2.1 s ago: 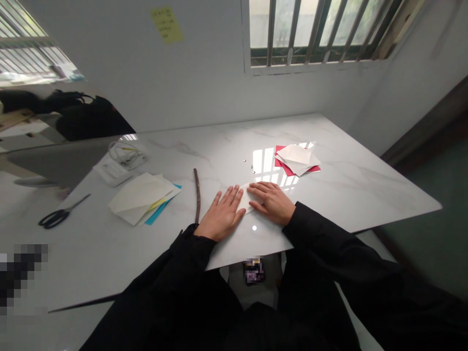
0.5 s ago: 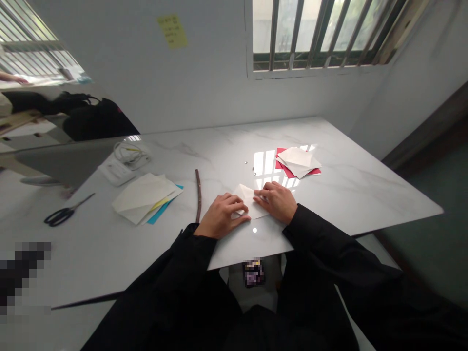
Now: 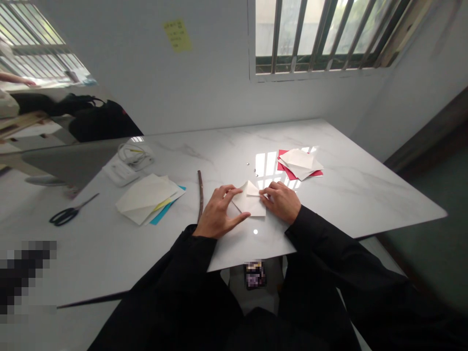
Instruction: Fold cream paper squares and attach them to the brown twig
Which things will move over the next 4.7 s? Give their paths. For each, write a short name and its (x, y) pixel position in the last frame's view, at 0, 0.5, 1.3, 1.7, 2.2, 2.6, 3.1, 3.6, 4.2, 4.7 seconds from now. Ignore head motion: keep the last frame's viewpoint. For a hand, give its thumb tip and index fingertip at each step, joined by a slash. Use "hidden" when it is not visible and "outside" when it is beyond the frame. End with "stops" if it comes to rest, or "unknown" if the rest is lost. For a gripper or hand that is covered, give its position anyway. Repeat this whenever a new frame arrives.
folded cream paper square: (250, 200) (250, 200) (248, 196) (248, 196) (250, 195) (250, 194) (250, 193) (245, 195) (237, 189) (223, 171)
left hand: (249, 214)/(244, 193) (249, 217)/(244, 211) (246, 214)/(240, 211) (242, 209)/(240, 213) (243, 207)/(249, 192) (242, 207)/(250, 200) (243, 206)/(250, 197) (242, 200)/(241, 195) (243, 188)/(240, 183) (226, 170)/(223, 168)
right hand: (261, 196)/(260, 195) (260, 195)/(260, 196) (261, 201)/(262, 204) (262, 198)/(263, 201) (261, 196)/(263, 198) (261, 196)/(264, 197) (263, 194)/(264, 193) (256, 195)/(257, 192) (247, 177)/(249, 173) (259, 173)/(259, 172)

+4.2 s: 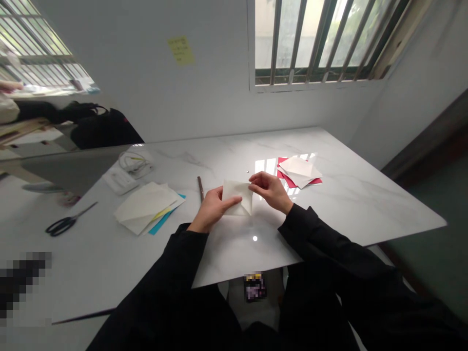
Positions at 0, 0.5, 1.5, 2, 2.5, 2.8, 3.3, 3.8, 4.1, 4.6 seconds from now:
folded cream paper square: (238, 198) (224, 179) (231, 186) (235, 187) (235, 186) (237, 186) (242, 187) stops
small metal thumbtack: hidden hidden (256, 182) (256, 178) (255, 178) (249, 184) stops
left hand: (244, 197)/(241, 191) (227, 178)/(224, 176) (237, 183)/(233, 180) (242, 186)/(238, 182) (240, 185)/(233, 178) (241, 185)/(235, 178) (242, 184)/(241, 180) stops
right hand: (248, 186)/(250, 182) (260, 181)/(260, 180) (256, 181)/(257, 183) (254, 177)/(257, 179) (256, 174)/(257, 174) (248, 186)/(250, 186) stops

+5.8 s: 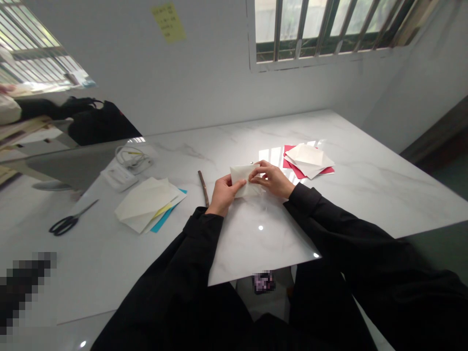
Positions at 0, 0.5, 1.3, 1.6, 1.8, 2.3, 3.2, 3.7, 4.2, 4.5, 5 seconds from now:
folded cream paper square: (245, 180) (246, 180) (246, 181) (246, 181) (246, 180) (247, 179) (247, 176) (251, 170) stops
brown twig: (205, 191) (205, 191) (205, 191) (205, 191) (205, 191) (205, 191) (205, 191) (205, 191) (205, 191) (205, 191) (217, 190)
small metal thumbtack: (249, 179) hidden hidden hidden hidden hidden (248, 176) (252, 170) stops
left hand: (250, 180)/(246, 176) (251, 180)/(248, 176) (250, 179)/(248, 173) (250, 178)/(248, 173) (251, 178)/(247, 174) (251, 178)/(247, 175) (243, 169)/(243, 169) (231, 163)/(235, 166) (225, 162)/(226, 161) (197, 163)/(200, 161) unknown
right hand: (249, 180)/(249, 181) (249, 180)/(249, 181) (247, 178)/(249, 179) (247, 176)/(249, 177) (247, 177)/(245, 169) (247, 177)/(253, 154) (248, 176)/(247, 173) (252, 170)/(249, 169) (254, 170)/(252, 169) stops

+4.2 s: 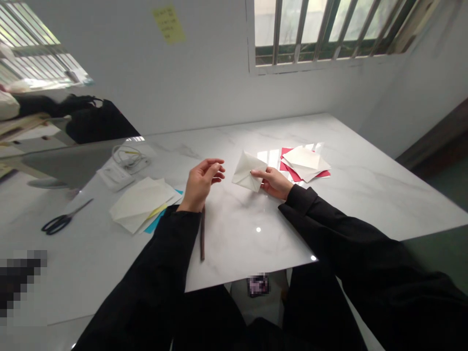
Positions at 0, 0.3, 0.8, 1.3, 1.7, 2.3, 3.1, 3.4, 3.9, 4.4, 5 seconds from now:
folded cream paper square: (249, 172) (249, 174) (250, 172) (253, 171) (264, 167) (255, 190) (249, 193) (249, 192) (248, 191) (245, 194) (243, 186)
brown twig: (203, 224) (203, 224) (219, 214) (239, 201) (239, 242) (235, 234) (227, 221) (238, 225) (243, 229) (238, 234) (233, 233)
small metal thumbtack: (250, 172) (250, 174) (251, 172) (253, 171) hidden hidden hidden hidden hidden hidden (244, 184)
left hand: (221, 164)/(222, 163) (194, 164)/(198, 162) unknown
right hand: (250, 173)/(249, 171) (250, 173)/(250, 173) (252, 173)/(249, 171) (253, 172)/(251, 169) (258, 167)/(261, 170) (255, 187)/(258, 188) (248, 190)/(251, 190) (247, 189)/(250, 188) (247, 190)/(248, 188) (246, 191)/(250, 189) (246, 182)/(248, 181)

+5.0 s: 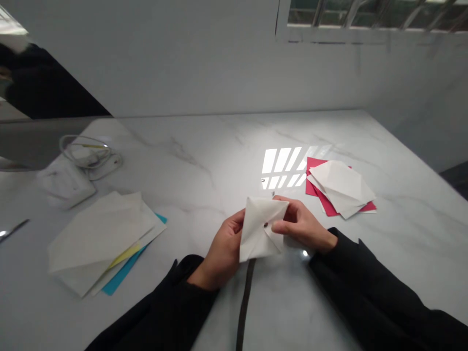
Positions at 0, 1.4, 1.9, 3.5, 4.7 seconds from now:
folded cream paper square: (263, 227) (237, 185) (260, 191) (226, 174) (266, 187)
brown twig: (245, 299) (247, 279) (253, 296) (254, 256) (255, 274)
small metal thumbtack: (265, 225) (239, 185) (262, 191) hidden hidden
left hand: (268, 226)/(267, 221) (241, 218)/(246, 209) (270, 250)/(270, 229) (237, 191)/(256, 195) (267, 228)/(258, 206)
right hand: (272, 226)/(269, 215) (233, 267)/(241, 277) (278, 235)/(285, 200) outside (275, 205)/(266, 214)

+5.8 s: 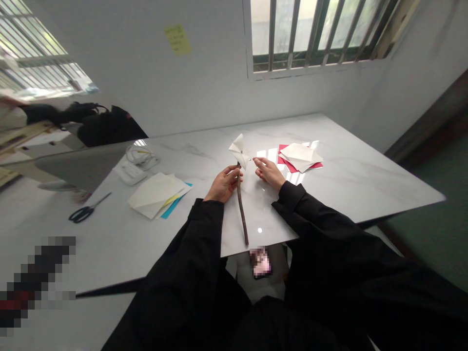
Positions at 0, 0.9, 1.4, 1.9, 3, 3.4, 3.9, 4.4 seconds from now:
folded cream paper square: (241, 151) (244, 153) (244, 153) (245, 154) (243, 152) (242, 152) (232, 146) (218, 150)
brown twig: (241, 205) (243, 208) (242, 208) (242, 207) (241, 206) (241, 206) (242, 200) (254, 188)
small metal thumbtack: (241, 152) (245, 153) (244, 153) (245, 154) (243, 153) (242, 152) (234, 147) (219, 150)
left hand: (243, 170)/(240, 169) (245, 172)/(241, 170) (243, 172)/(241, 170) (244, 172)/(241, 170) (243, 171)/(240, 169) (243, 170)/(238, 169) (237, 166)/(234, 167) (231, 165)/(227, 165)
right hand: (253, 158)/(252, 161) (255, 156)/(254, 164) (256, 155)/(255, 171) (257, 155)/(256, 159) (256, 155)/(253, 171) (258, 154)/(256, 160) (255, 156)/(254, 169) (244, 182)/(246, 191)

